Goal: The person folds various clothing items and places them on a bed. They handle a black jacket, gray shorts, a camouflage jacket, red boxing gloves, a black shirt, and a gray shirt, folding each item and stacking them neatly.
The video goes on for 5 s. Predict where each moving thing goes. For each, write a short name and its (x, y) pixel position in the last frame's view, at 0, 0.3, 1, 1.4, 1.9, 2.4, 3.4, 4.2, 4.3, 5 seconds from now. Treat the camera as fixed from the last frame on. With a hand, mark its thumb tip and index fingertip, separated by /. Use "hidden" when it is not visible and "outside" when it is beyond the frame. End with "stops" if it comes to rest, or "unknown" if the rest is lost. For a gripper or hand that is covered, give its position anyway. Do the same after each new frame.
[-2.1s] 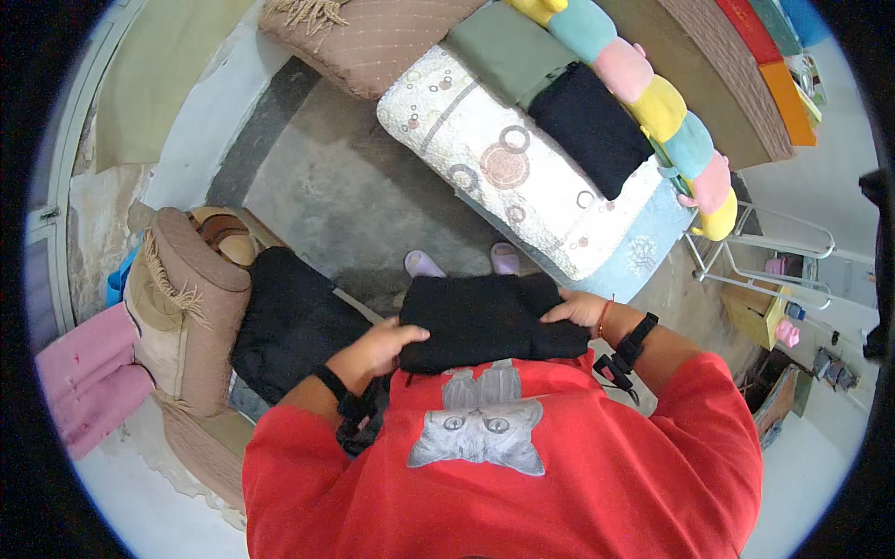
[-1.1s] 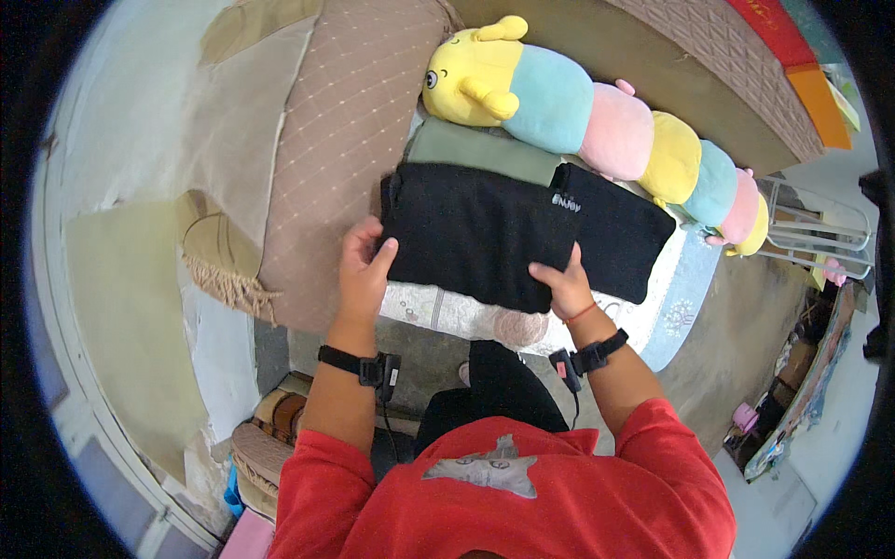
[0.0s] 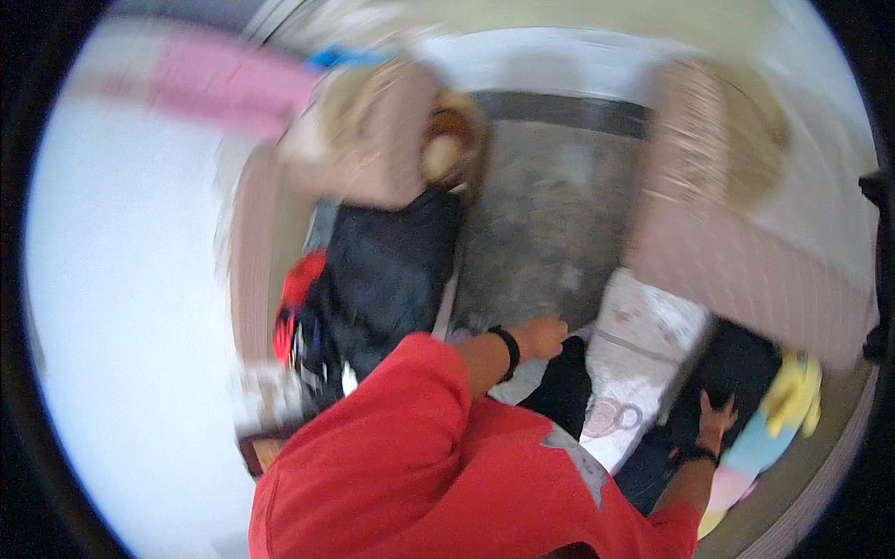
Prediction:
black jacket: (389, 277) (389, 277) (389, 277) (389, 277) (389, 277) (389, 277) (370, 281) (492, 232) (512, 265) outside
navy baseball cap: hidden (309, 320) (309, 320) (322, 316) (302, 261) (283, 296) (283, 296) hidden hidden hidden
left hand: (554, 345)/(558, 338) (418, 340)/(419, 343) (393, 431)/(401, 435) (404, 438)/(412, 440) (375, 407)/(380, 407) (383, 412)/(390, 413) (313, 351)/(316, 353) (311, 386)/(313, 381) (308, 384)/(310, 380) (388, 525)/(415, 510)
right hand: (703, 396)/(736, 392) (676, 349)/(696, 344) (336, 327)/(344, 312) (327, 305)/(333, 298) (300, 250)/(306, 241) (330, 318)/(344, 303) (323, 350)/(335, 332) (346, 391)/(355, 373) (384, 415)/(396, 401) unknown

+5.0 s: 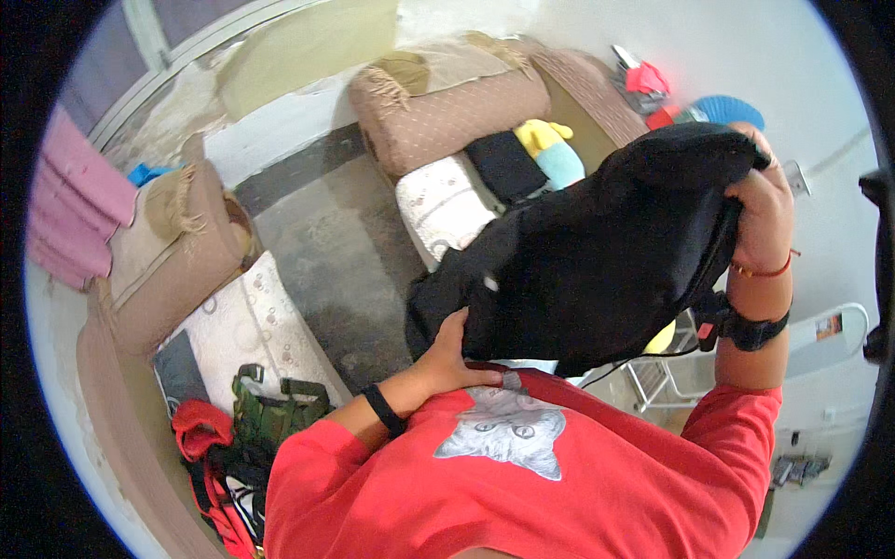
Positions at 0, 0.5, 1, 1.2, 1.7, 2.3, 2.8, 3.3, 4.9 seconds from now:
black jacket: (594, 259) (579, 330) outside (515, 426) (519, 419) (581, 356) (607, 359) (514, 328) (409, 177)
left hand: (496, 374)/(474, 307) (358, 231)/(363, 228) (316, 227)/(317, 216) (424, 358)/(440, 337) (427, 436)/(453, 389) (390, 240)/(410, 237) (509, 111)/(534, 111) (480, 108)/(499, 86) (380, 221)/(371, 207)
right hand: (735, 181)/(722, 152) (705, 316)/(701, 311) (742, 357)/(740, 354) (555, 401)/(541, 347) (539, 441)/(514, 406) (619, 282)/(601, 241) (599, 241)/(567, 182) (504, 228)/(481, 184) (749, 42)/outside

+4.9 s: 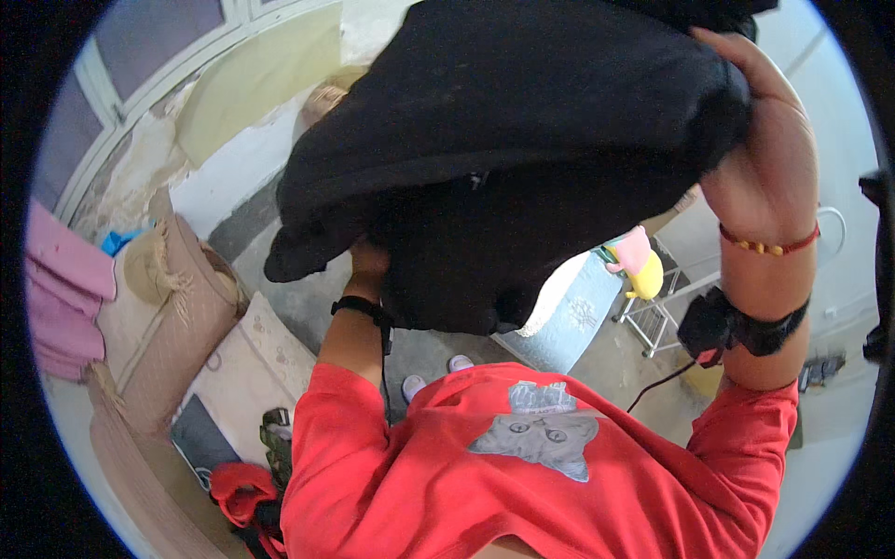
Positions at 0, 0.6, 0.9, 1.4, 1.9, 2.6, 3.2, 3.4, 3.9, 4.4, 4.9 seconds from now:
black jacket: (510, 147) (588, 256) (596, 287) (617, 338) (564, 263) (535, 160) (548, 148) (551, 156) (544, 151) (530, 158) (533, 158)
left hand: (378, 229)/(365, 218) (389, 349)/(383, 327) (372, 338)/(377, 304) (441, 361)/(451, 369) (451, 212)/(450, 210) (480, 94)/(479, 91) (478, 102)/(469, 102) (475, 103)/(462, 100) (478, 105)/(472, 93) (502, 111)/(507, 105) (500, 107)/(495, 98)
right hand: (724, 46)/(691, 26) (852, 188)/(831, 153) (848, 228)/(833, 199) (794, 305)/(790, 274) (710, 271)/(712, 261) (618, 211)/(623, 211) (553, 160)/(561, 154) (630, 238)/(636, 249) (579, 183)/(593, 181) (570, 179)/(584, 177) (575, 175)/(587, 175)

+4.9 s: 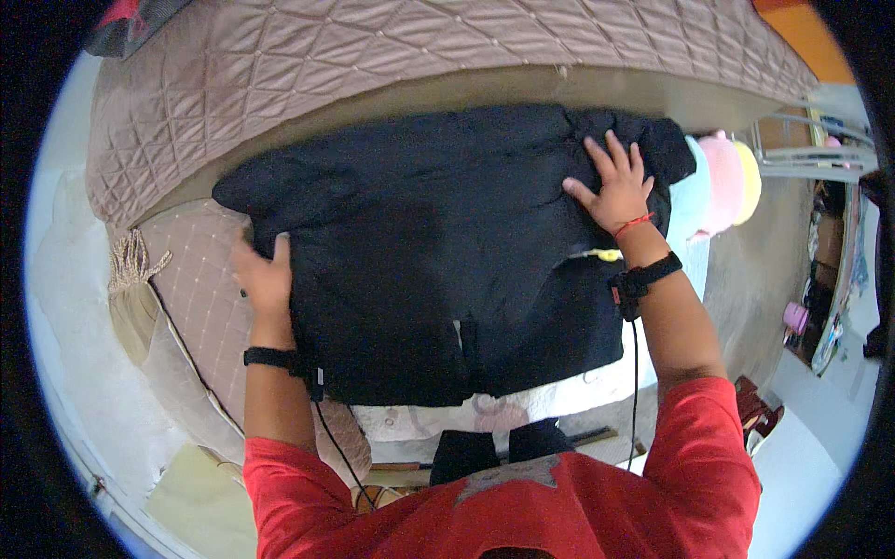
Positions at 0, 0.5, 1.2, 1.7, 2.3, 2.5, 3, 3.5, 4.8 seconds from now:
black jacket: (447, 210) (444, 206) (453, 189) (640, 213) stops
red boxing headgear: (528, 550) (528, 550) (528, 550) (528, 550) (528, 550) (528, 550) (530, 548) (508, 530) outside
left hand: (282, 235)/(251, 223) (356, 322)/(333, 257) (324, 290)/(312, 233) (307, 387)/(303, 360) (563, 451)/(569, 441) (579, 480)/(583, 472) (569, 523)/(572, 515) (578, 526)/(580, 519) outside
right hand: (569, 184)/(588, 145) (486, 275)/(473, 218) (487, 250)/(458, 203) (626, 372)/(640, 344) (527, 533)/(521, 530) (503, 542)/(498, 536) (536, 557)/outside (503, 550)/(498, 551) outside

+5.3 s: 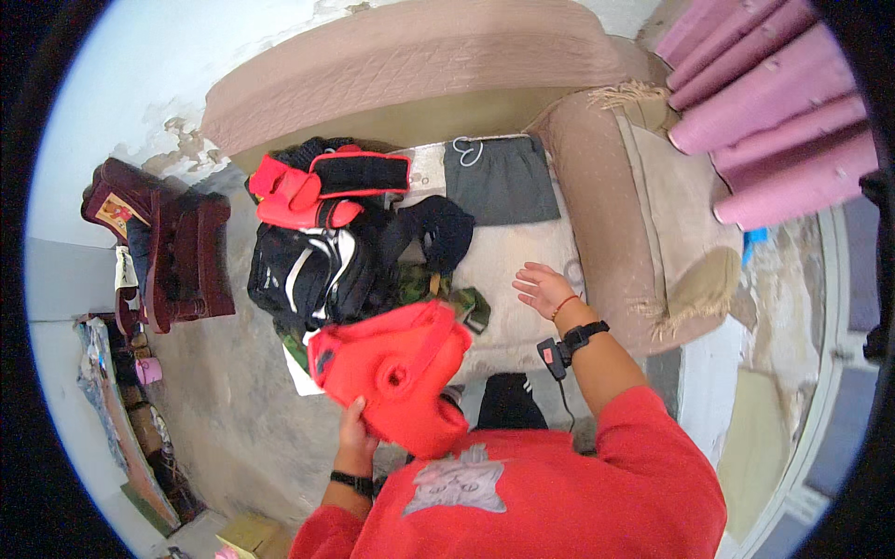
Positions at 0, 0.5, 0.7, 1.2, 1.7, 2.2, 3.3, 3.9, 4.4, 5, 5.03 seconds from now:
red boxing headgear: (394, 375) (416, 359) (423, 347) (432, 307) (515, 227) stops
gray drawstring shorts: (499, 180) (498, 178) (503, 164) (596, 199) (644, 477) outside outside outside outside outside outside
left hand: (362, 399)/(368, 380) (393, 390)/(383, 383) (400, 373)/(389, 367) (406, 314)/(401, 306) (521, 359)/(508, 366) (519, 548)/(516, 541) outside outside outside outside outside
right hand: (523, 271)/(524, 265) (531, 207)/(525, 209) (529, 182)/(525, 182) (612, 238)/(617, 225) (623, 494)/(623, 475) outside outside outside outside outside outside

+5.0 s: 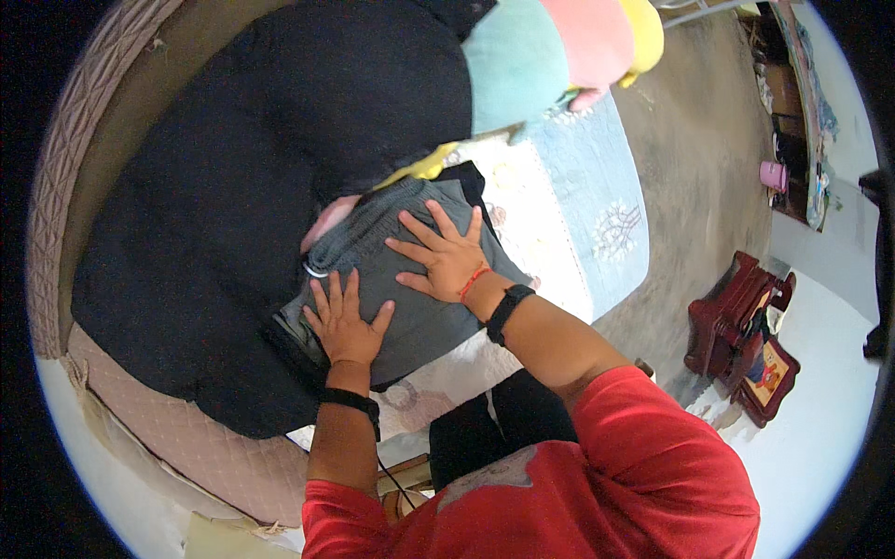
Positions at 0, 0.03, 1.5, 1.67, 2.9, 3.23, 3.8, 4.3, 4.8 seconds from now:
black and white backpack: (629, 472) (629, 472) (629, 472) (629, 472) (593, 524) (587, 519) (600, 521) (581, 530) (578, 528)
left hand: (388, 306)/(352, 273) (387, 307)/(351, 274) (591, 428)/(586, 420) (588, 466)/(582, 456) (610, 528)/(614, 521) (602, 501)/(608, 491) (599, 538)/(603, 526) (612, 523)/(615, 516) (605, 527)/(611, 517)
right hand: (405, 279)/(396, 244) (405, 281)/(396, 244) (540, 492)/(534, 491) (580, 487)/(566, 487) (615, 556)/(615, 554) (610, 558)/(609, 556) outside/(617, 557) outside outside/(549, 554)

